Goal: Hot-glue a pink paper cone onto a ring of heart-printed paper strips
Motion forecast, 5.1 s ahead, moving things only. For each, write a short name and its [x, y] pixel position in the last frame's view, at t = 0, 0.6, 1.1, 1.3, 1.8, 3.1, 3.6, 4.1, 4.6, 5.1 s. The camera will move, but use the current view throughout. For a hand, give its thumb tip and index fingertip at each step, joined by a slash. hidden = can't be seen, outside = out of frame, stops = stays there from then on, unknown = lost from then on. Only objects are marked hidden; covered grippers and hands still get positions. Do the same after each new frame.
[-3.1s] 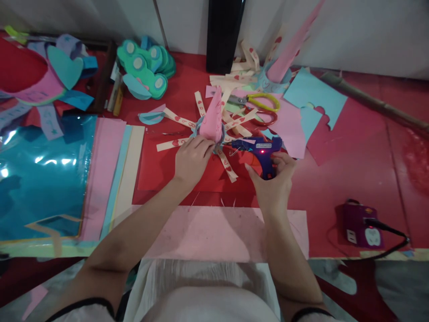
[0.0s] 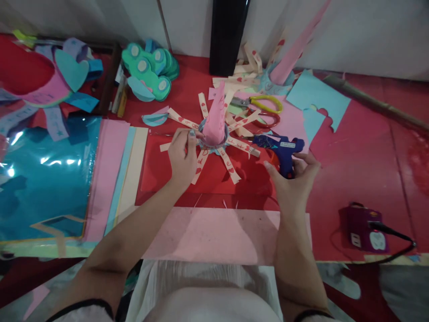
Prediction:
blue hot glue gun: [282, 150] [278, 150] [290, 149] [296, 148] [299, 147] [264, 152] [257, 154] [256, 152] [265, 150] [273, 149]
pink paper cone with ring of heart-printed strips: [214, 130] [213, 128] [213, 127] [215, 126] [211, 117] [213, 129] stops
left hand: [191, 133]/[202, 138] [188, 129]/[194, 139] [203, 131]/[199, 121] [218, 114]/[207, 93] [220, 105]/[213, 82] [212, 147]/[210, 145] [212, 149]/[211, 148] [210, 145]/[209, 145] [212, 147]/[212, 147] [206, 125]/[202, 116]

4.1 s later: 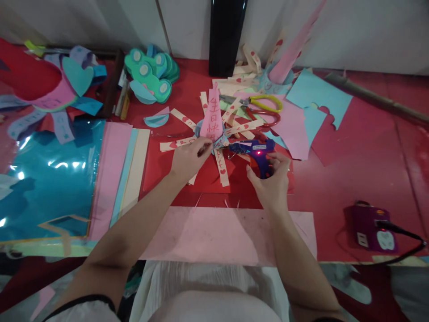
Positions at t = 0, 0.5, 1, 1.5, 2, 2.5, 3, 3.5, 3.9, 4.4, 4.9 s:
blue hot glue gun: [257, 151] [265, 149] [274, 147] [288, 146] [289, 145] [272, 147] [256, 152] [250, 151] [248, 151] [244, 151] [243, 151]
left hand: [210, 145]/[209, 145] [212, 147]/[212, 147] [205, 124]/[201, 116] [218, 95]/[213, 89] [217, 114]/[220, 105] [206, 140]/[206, 138] [205, 151]/[205, 150] stops
right hand: [249, 168]/[267, 155] [255, 165]/[276, 152] [262, 163]/[284, 153] [273, 161]/[298, 153] [274, 162]/[299, 154] [264, 163]/[281, 153] [246, 169]/[266, 155] [243, 168]/[258, 158] [243, 168]/[256, 156] [242, 169]/[252, 156] [242, 169]/[251, 156]

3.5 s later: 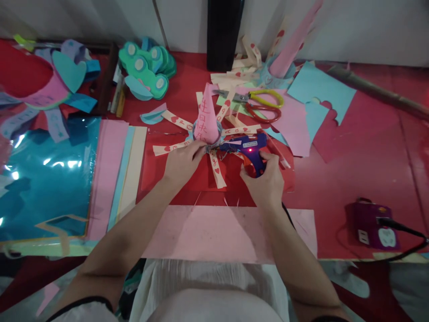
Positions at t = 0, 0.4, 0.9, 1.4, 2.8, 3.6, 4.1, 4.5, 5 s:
blue hot glue gun: [249, 148] [247, 149] [243, 149] [242, 149] [244, 149] [245, 149] [245, 148] [250, 148] [263, 145]
right hand: [242, 166]/[258, 155] [243, 166]/[256, 154] [242, 167]/[252, 153] [241, 167]/[250, 154] [243, 167]/[253, 153] [245, 167]/[254, 153] [245, 167]/[255, 154] [248, 165]/[259, 153] [254, 163]/[271, 151]

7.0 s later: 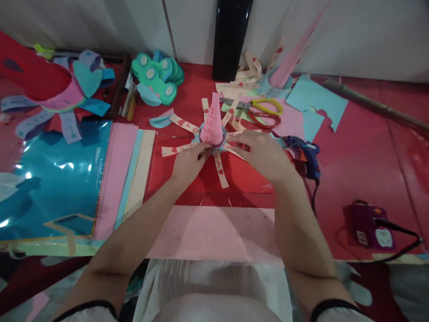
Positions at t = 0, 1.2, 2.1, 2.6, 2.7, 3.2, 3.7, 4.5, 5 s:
right hand: [234, 146]/[227, 143] [223, 150]/[220, 150] [223, 150]/[218, 149] [224, 149]/[218, 148] [224, 149]/[218, 148] [224, 149]/[219, 149] [224, 149]/[218, 149] [225, 149]/[218, 145] [223, 150]/[217, 149]

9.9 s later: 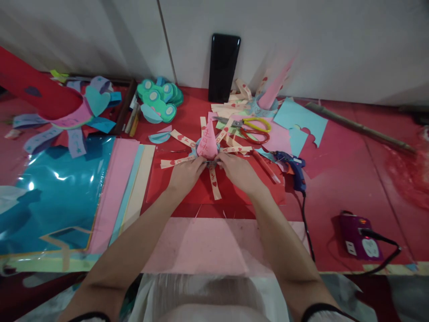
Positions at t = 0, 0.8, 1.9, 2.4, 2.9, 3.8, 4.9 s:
right hand: [220, 163]/[216, 163] [220, 163]/[216, 163] [220, 106]/[229, 99] [217, 99]/[224, 90] [216, 96]/[224, 93] unknown

